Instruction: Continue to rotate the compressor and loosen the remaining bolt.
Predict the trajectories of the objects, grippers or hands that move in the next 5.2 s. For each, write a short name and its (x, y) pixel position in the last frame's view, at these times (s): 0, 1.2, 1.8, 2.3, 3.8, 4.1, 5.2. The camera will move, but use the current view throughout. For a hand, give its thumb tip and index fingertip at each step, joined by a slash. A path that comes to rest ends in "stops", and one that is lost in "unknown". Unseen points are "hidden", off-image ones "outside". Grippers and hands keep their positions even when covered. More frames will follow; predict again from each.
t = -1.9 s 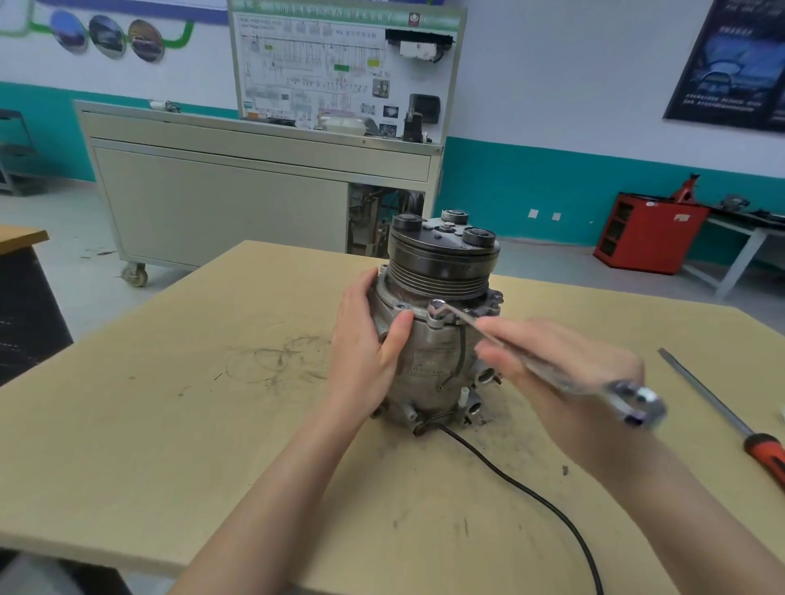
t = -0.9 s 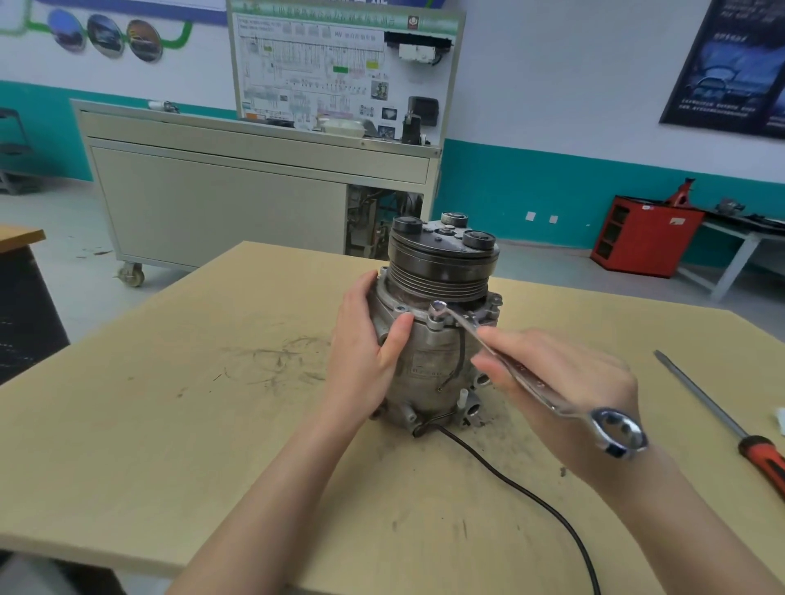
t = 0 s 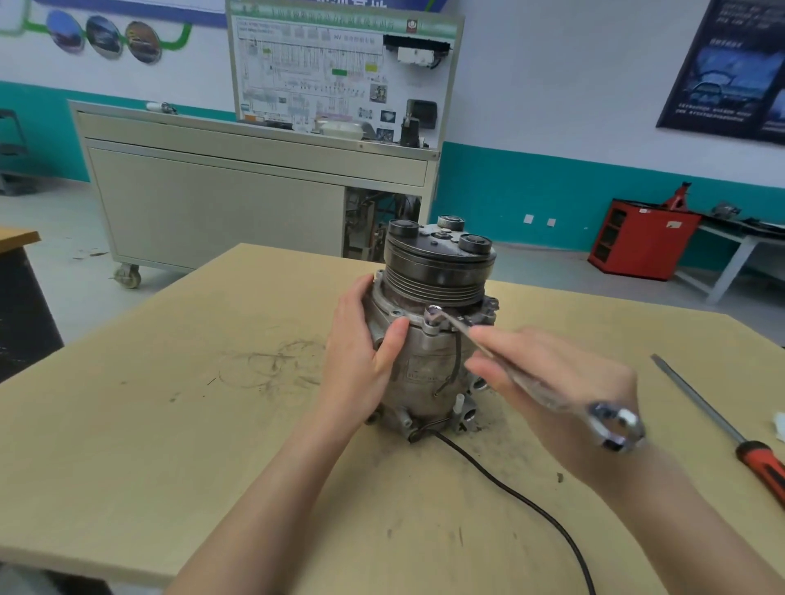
silver offset ring wrench: (521, 378) (553, 329) (552, 315) (549, 313) (554, 318) (527, 266) (544, 281)
right hand: (473, 359)/(470, 335) (517, 315)/(491, 315) (518, 302)/(497, 293) (530, 294)/(509, 296) (523, 307)/(506, 303) (520, 248)/(498, 262) (529, 261)/(507, 280)

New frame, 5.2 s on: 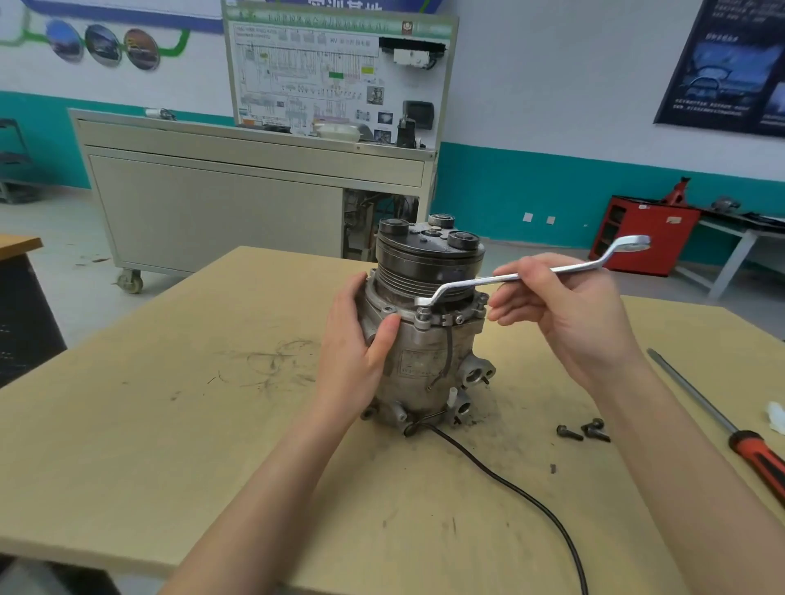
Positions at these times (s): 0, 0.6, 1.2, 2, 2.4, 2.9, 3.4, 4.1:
silver offset ring wrench: (527, 275) (509, 282) (517, 340) (534, 267) (527, 348) (523, 356) (537, 350) (539, 321)
right hand: (512, 256)/(492, 275) (501, 271)/(484, 272) (467, 325)/(465, 300) (532, 238)/(501, 264) (478, 328)/(471, 309) (475, 347)/(466, 319) (497, 331)/(482, 316) (509, 310)/(492, 307)

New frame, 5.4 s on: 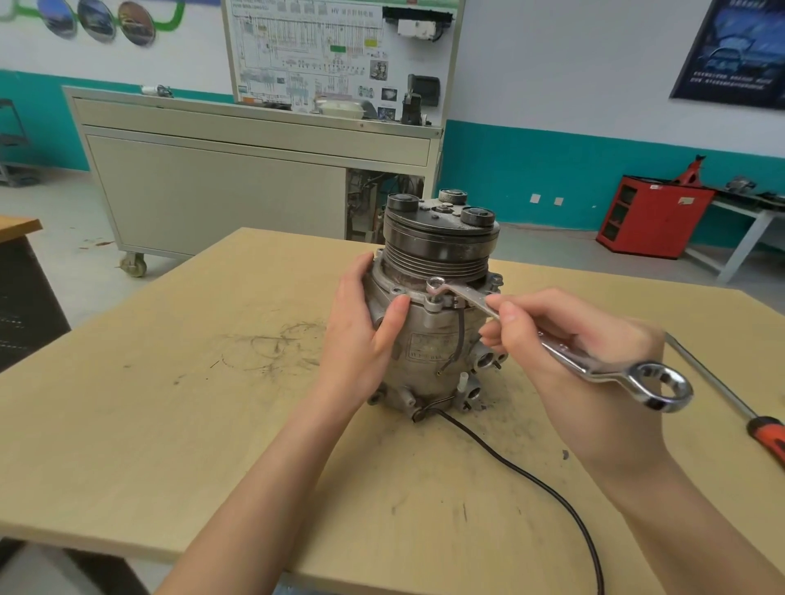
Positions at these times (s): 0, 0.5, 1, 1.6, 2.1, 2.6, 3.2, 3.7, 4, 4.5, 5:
silver offset ring wrench: (546, 343) (514, 330) (550, 296) (558, 252) (516, 347) (525, 269) (544, 238) (533, 325) (541, 286) (546, 242) (536, 337)
right hand: (495, 303)/(486, 319) (478, 285)/(471, 308) (535, 284)/(512, 280) (543, 208)/(504, 243) (461, 320)/(470, 317) (517, 252)/(501, 260) (530, 200)/(505, 234) (490, 288)/(484, 315) (533, 272)/(519, 272) (542, 204)/(509, 239) (483, 301)/(481, 326)

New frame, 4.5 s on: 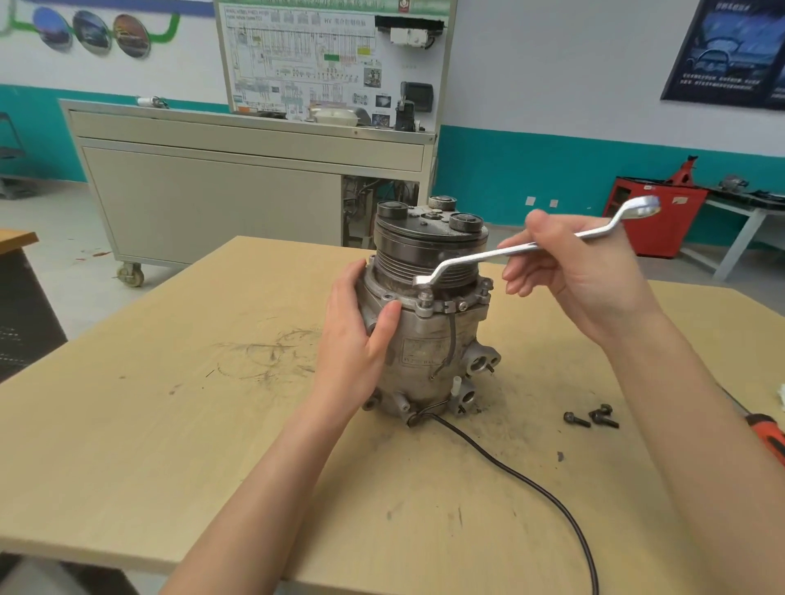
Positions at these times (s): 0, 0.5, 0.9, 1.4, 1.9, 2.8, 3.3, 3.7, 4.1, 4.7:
silver offset ring wrench: (532, 247) (523, 340) (500, 266) (610, 290) (601, 284) (550, 313) (504, 259) (536, 294) (467, 360) (510, 258)
left hand: (394, 299)/(370, 258) (393, 298)/(369, 257) (395, 296)/(370, 258) (427, 299)/(425, 297) (429, 296)/(429, 297) (433, 307)/(421, 278) (423, 307)/(417, 288) (417, 315)/(367, 244) (410, 338)/(368, 256) (428, 336)/(371, 259)
right hand: (527, 209)/(497, 244) (470, 306)/(470, 331) (505, 247)/(488, 261) (612, 258)/(580, 283) (593, 248)/(560, 269) (508, 291)/(500, 303) (511, 239)/(496, 248) (489, 274)/(461, 279) (417, 335)/(444, 314) (521, 236)/(501, 253)

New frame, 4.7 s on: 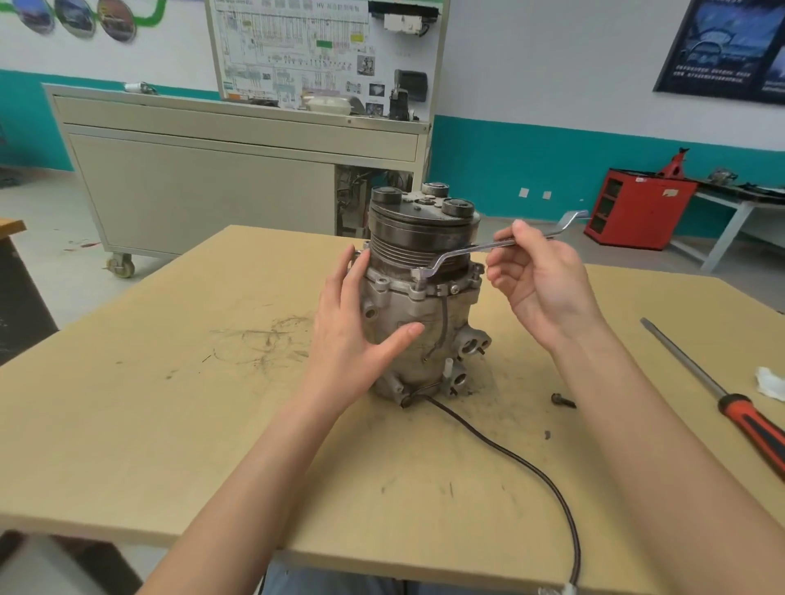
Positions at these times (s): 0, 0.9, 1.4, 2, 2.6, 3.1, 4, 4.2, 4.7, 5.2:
silver offset ring wrench: (500, 243) (516, 309) (503, 246) (449, 276) (450, 274) (570, 237) (508, 309) (466, 313) (481, 304) (530, 257)
right hand: (512, 222)/(492, 237) (478, 289)/(463, 292) (529, 222)/(506, 238) (392, 276)/(416, 259) (412, 271)/(413, 257) (556, 185)/(504, 227) (449, 298)/(444, 282) (412, 299)/(434, 293) (423, 285)/(435, 295) (508, 242)/(484, 247)

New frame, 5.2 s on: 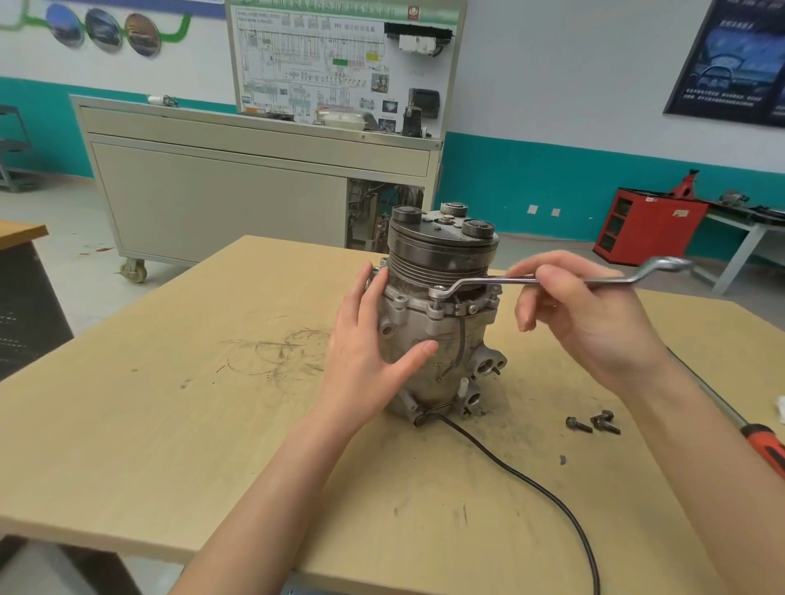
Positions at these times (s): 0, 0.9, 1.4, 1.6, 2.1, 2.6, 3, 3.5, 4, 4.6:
silver offset ring wrench: (552, 281) (473, 312) (525, 277) (509, 270) (549, 264) (487, 338) (468, 287) (461, 283) (475, 270) (606, 194)
hex-head bolt: (437, 297) (437, 296) (437, 295) (438, 296) (437, 299) (437, 299) hidden hidden hidden (557, 242)
right hand: (529, 265)/(505, 269) (425, 296)/(453, 302) (532, 260)/(510, 273) (527, 251)/(506, 264) (506, 245)/(487, 260) (434, 318)/(453, 342) (413, 284)/(455, 292) (417, 286)/(443, 297) (419, 281)/(466, 298) (532, 216)/(559, 246)

